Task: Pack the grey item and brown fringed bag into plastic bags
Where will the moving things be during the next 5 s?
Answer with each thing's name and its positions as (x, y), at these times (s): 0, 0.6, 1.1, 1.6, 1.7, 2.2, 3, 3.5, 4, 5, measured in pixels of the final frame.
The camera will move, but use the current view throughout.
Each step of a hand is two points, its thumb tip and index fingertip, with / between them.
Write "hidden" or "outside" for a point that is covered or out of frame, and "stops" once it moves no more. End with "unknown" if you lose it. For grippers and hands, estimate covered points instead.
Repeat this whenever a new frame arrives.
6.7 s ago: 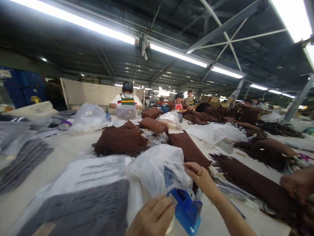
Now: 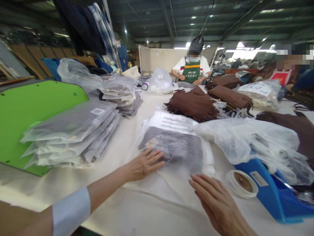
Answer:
grey item in translucent plastic bag: (171, 149) (172, 151) (173, 150) (172, 159) (173, 159) (173, 162) (173, 165) (174, 164) (173, 165) (170, 161)
left hand: (153, 167)/(163, 163) (134, 165)/(145, 161) (137, 160)/(140, 162) (134, 156)/(135, 159) (134, 155)/(135, 158) (133, 151)/(132, 158) (141, 149)/(145, 147) (169, 169)/(165, 166) (174, 171)/(187, 166) (178, 173)/(190, 167)
right hand: (199, 194)/(189, 181) (211, 192)/(199, 177) unknown

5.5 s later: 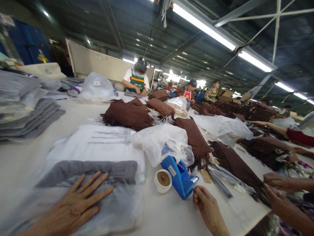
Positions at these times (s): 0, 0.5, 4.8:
grey item in translucent plastic bag: (86, 193) (85, 199) (53, 201)
left hand: (94, 204)/(109, 192) (94, 210)/(110, 190) (25, 200)/(23, 201)
right hand: (197, 189)/(195, 195) (119, 202)/(126, 209) unknown

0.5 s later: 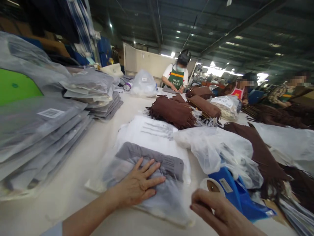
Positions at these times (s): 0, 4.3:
grey item in translucent plastic bag: (147, 178) (128, 170)
left hand: (154, 191)/(166, 179) (113, 163)/(111, 163)

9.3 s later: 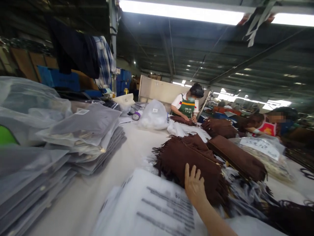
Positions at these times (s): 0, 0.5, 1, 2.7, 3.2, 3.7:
brown fringed bag: (189, 164) (203, 174) hidden hidden hidden hidden
right hand: (192, 178)/(187, 165) (224, 170)/(201, 156) unknown

